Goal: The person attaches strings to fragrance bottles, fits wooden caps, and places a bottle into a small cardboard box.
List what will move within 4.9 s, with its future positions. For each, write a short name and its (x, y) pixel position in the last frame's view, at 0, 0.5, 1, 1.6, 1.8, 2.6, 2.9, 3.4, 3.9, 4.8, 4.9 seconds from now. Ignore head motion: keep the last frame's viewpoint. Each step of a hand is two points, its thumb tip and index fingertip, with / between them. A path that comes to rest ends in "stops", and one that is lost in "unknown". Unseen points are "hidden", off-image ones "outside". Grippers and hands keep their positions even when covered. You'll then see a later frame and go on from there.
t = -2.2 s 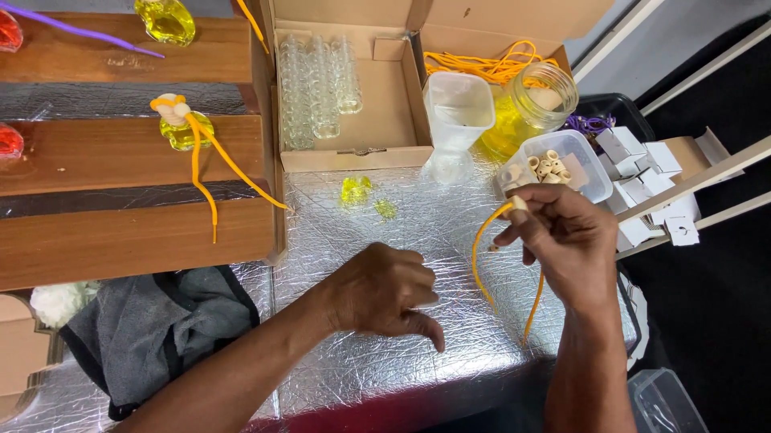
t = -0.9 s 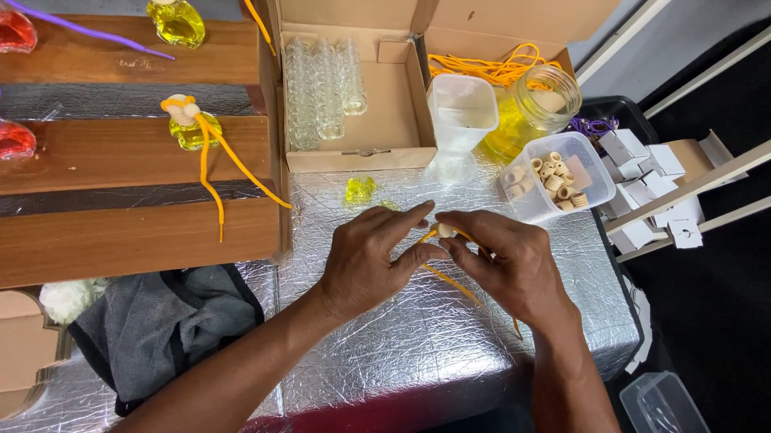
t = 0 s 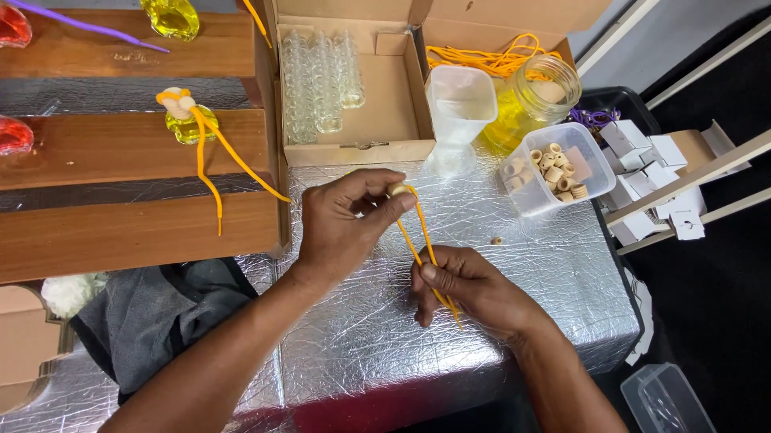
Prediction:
orange cord: (424, 241) (404, 229) (401, 225) (467, 280) (455, 297) (463, 265) (455, 293) (431, 306) (427, 295) (485, 275) (484, 275)
ribbed wooden cap: (399, 190) (366, 162) (360, 161) (419, 274) hidden hidden hidden hidden hidden (457, 280) (455, 276)
left hand: (408, 196)/(401, 178) (375, 168)/(366, 150) (367, 165)/(358, 148) (444, 287)/(439, 251) (464, 330)/(475, 265) (456, 292)/(439, 311) (450, 262)/(448, 235) (452, 270)/(455, 255) (445, 258)/(440, 255) (431, 258)/(443, 251) (430, 257)/(441, 249)
right hand: (421, 267)/(409, 288) (418, 267)/(410, 293) (426, 273)/(421, 299) (482, 304)/(507, 328) (466, 313)/(469, 314) (476, 253)/(469, 251) (460, 253)/(454, 268) (435, 283)/(446, 295) (435, 273)/(432, 263) (492, 239)/(497, 241) (493, 239)/(499, 243)

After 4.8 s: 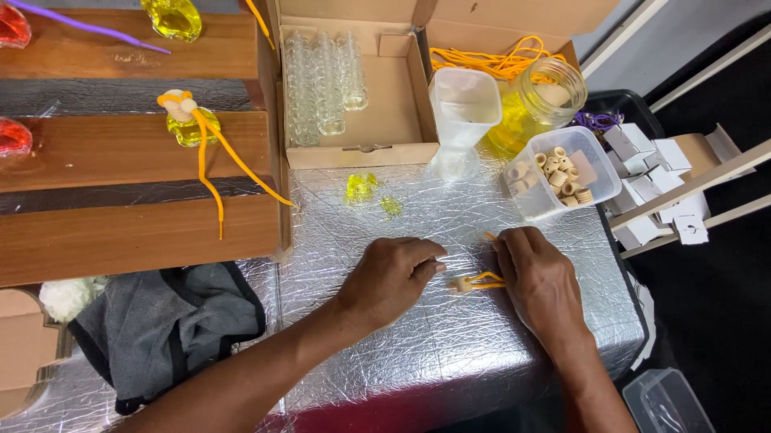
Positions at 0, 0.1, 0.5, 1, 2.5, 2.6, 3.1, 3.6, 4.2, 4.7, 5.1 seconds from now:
orange cord: (488, 280) (487, 280) (466, 300) (447, 303) (441, 300) (441, 301) (441, 299) (438, 294) (441, 291) (413, 218) (369, 225)
ribbed wooden cap: (460, 285) (457, 280) (457, 264) hidden hidden hidden hidden hidden hidden (474, 218) (464, 218)
small wooden bead: hidden hidden hidden hidden (433, 240) (433, 241) (436, 249) (440, 249) (437, 253) (459, 219) (444, 223)
left hand: (434, 263)/(446, 255) (433, 261)/(444, 254) (436, 255)/(447, 243) (436, 255)/(450, 238) (430, 240)/(439, 237) (430, 241)/(439, 237) (425, 247)/(439, 243) (427, 245)/(443, 243) (421, 252)/(456, 218) (363, 216)/(383, 164) (297, 223)/(306, 140)
right hand: (496, 243)/(501, 246) (496, 244)/(502, 247) (470, 253)/(474, 251) (454, 245)/(455, 247) (444, 255)/(442, 261) (446, 256)/(444, 262) (449, 256)/(441, 257) (440, 249)/(435, 245) (437, 263)/(430, 249) (448, 223)/(449, 217) (438, 226)/(434, 221)

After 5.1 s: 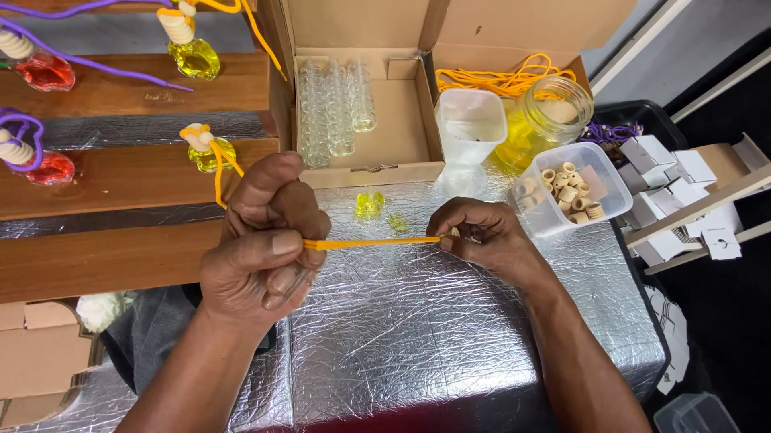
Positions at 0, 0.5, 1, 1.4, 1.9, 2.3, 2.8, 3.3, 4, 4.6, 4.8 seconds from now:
orange cord: (367, 242) (385, 242) (388, 236) (384, 303) (364, 321) (421, 262) (345, 315) (334, 322) (431, 248) (426, 256) (432, 260)
ribbed wooden cap: (464, 233) (483, 244) (455, 235) (438, 263) (435, 267) (441, 262) (429, 251) (433, 254) (443, 244) (439, 256) (450, 260)
small wooden bead: (445, 238) (456, 238) (446, 234) (431, 256) (428, 263) (430, 262) (416, 246) (418, 249) hidden hidden hidden
left hand: (294, 243)/(303, 166) (320, 248)/(340, 210) (336, 240)/(358, 202) (392, 245)/(408, 230) (411, 259)/(418, 257) (403, 256)/(416, 265) (400, 245)/(410, 252) (406, 245)/(417, 239) (417, 253)/(428, 260) (412, 251)/(420, 263) (415, 254)/(422, 266)
right hand: (439, 242)/(435, 237) (450, 245)/(437, 237) (435, 249)/(432, 233) (433, 281)/(424, 245) (423, 282)/(418, 257) (426, 270)/(421, 258) (426, 270)/(423, 242) (428, 267)/(423, 246) (437, 253)/(442, 238) (422, 266)/(419, 251) (430, 266)/(430, 255)

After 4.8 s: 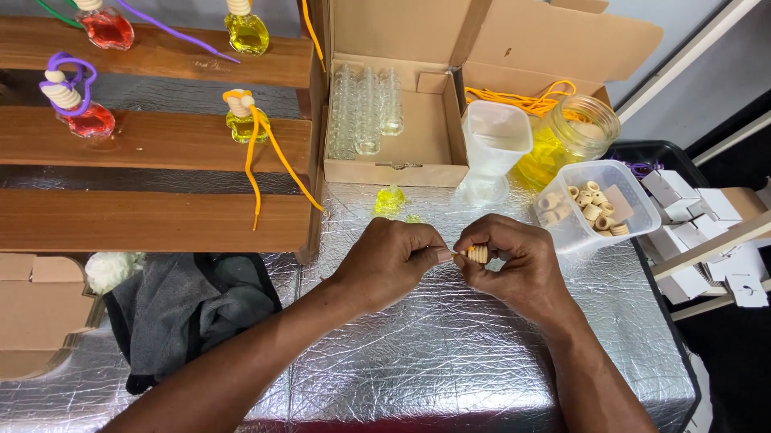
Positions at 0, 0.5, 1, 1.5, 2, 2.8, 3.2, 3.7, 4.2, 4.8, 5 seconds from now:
orange cord: (459, 253) (429, 274) (494, 241) (497, 220) (459, 223) (451, 228) (442, 224) (460, 216) (462, 219) (453, 226) (453, 237)
ribbed wooden cap: (477, 254) (506, 227) (542, 166) (526, 137) (445, 193) (438, 203) (434, 208) (441, 209) stops
small yellow fragrance bottle: (389, 201) (389, 201) (391, 200) (420, 203) (426, 211) (422, 213) (425, 219) (435, 225) stops
left hand: (442, 245)/(448, 258) (396, 180)/(404, 168) (396, 211)/(388, 196) (426, 211)/(423, 193) (435, 222)/(431, 205) (430, 222)/(435, 205) (424, 220)/(435, 200) (431, 221)/(445, 212) (427, 217)/(440, 216) (430, 219)/(443, 213) (426, 215)/(438, 206)
right hand: (456, 259)/(457, 248) (496, 236)/(485, 211) (529, 173)/(549, 154) (525, 135)/(515, 117) (449, 196)/(439, 179) (442, 203)/(430, 197) (441, 209)/(425, 205) (443, 208)/(431, 208) (445, 208)/(432, 206) (445, 209)/(434, 204) (442, 209)/(432, 199)

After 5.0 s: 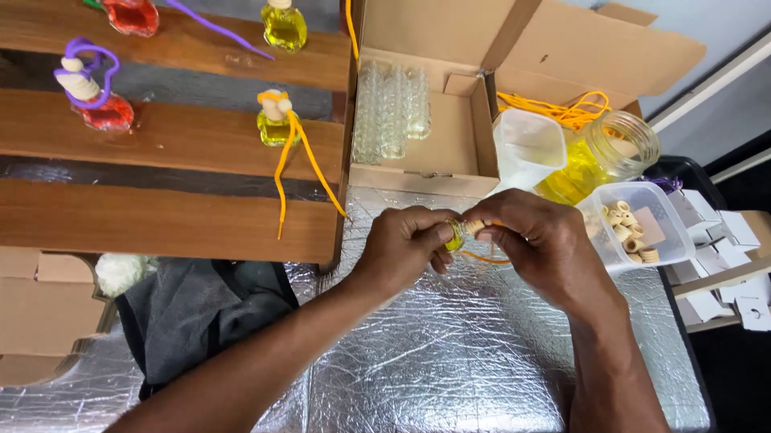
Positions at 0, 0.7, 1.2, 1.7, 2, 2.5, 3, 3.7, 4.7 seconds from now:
orange cord: (485, 257) (523, 249) (523, 248) (502, 242) (486, 272) (489, 243) (481, 250) (462, 281) hidden
ribbed wooden cap: (475, 226) (517, 208) (504, 202) (469, 214) (464, 216) (457, 216) (453, 223) (443, 232) hidden
small yellow fragrance bottle: (453, 236) (450, 226) (454, 225) (445, 223) (443, 223) (438, 224) (430, 231) (430, 235) (433, 246)
left hand: (451, 227)/(463, 217) (445, 219)/(460, 210) (449, 218)/(463, 201) (444, 216)/(457, 200) (445, 217)/(457, 203) (440, 216)/(452, 202) (430, 193)/(443, 231) (424, 195)/(434, 237) (426, 211)/(437, 251)
right hand: (475, 226)/(465, 215) (529, 207)/(513, 190) (508, 203)/(495, 184) (471, 214)/(462, 201) (468, 216)/(457, 207) (462, 217)/(456, 205) (458, 223)/(452, 210) (445, 241)/(436, 218) (455, 240)/(451, 238)

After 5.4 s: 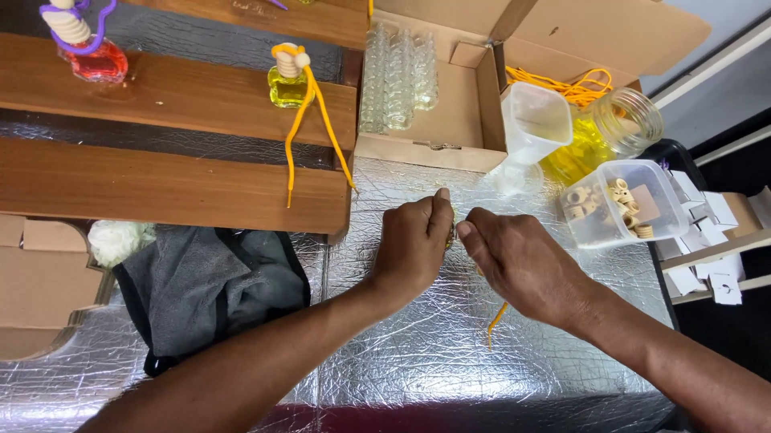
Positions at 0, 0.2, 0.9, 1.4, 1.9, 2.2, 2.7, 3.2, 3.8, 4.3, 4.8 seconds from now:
orange cord: (498, 316) (518, 312) (482, 281) (469, 289) (470, 289) (475, 304) (451, 269) (472, 285) (461, 283) (465, 261) (507, 204)
ribbed wooden cap: hidden (469, 245) (465, 234) (471, 235) (471, 236) (467, 225) (465, 221) (462, 215) (460, 222) (455, 207) (475, 175)
small yellow fragrance bottle: (451, 233) (456, 243) (450, 232) (455, 236) (454, 234) (449, 227) (450, 224) (444, 218) (448, 222) (441, 209) (454, 190)
left hand: (440, 190)/(446, 239) (457, 188)/(455, 241) (443, 185)/(446, 233) (452, 184)/(449, 232) (451, 182)/(449, 231) (442, 178)/(446, 226) (439, 175)/(445, 224) (433, 172)/(446, 223) (437, 178)/(447, 223) (438, 169)/(452, 212) (473, 188)/(473, 176)
right hand: (464, 226)/(475, 249) (464, 226)/(466, 269) (460, 237)/(481, 239) (474, 215)/(475, 256) (475, 202)/(480, 264) (462, 233)/(469, 221) (462, 232)/(463, 211) (459, 226)/(468, 208) (454, 222)/(472, 228) (460, 202)/(466, 213) (490, 165)/(497, 147)

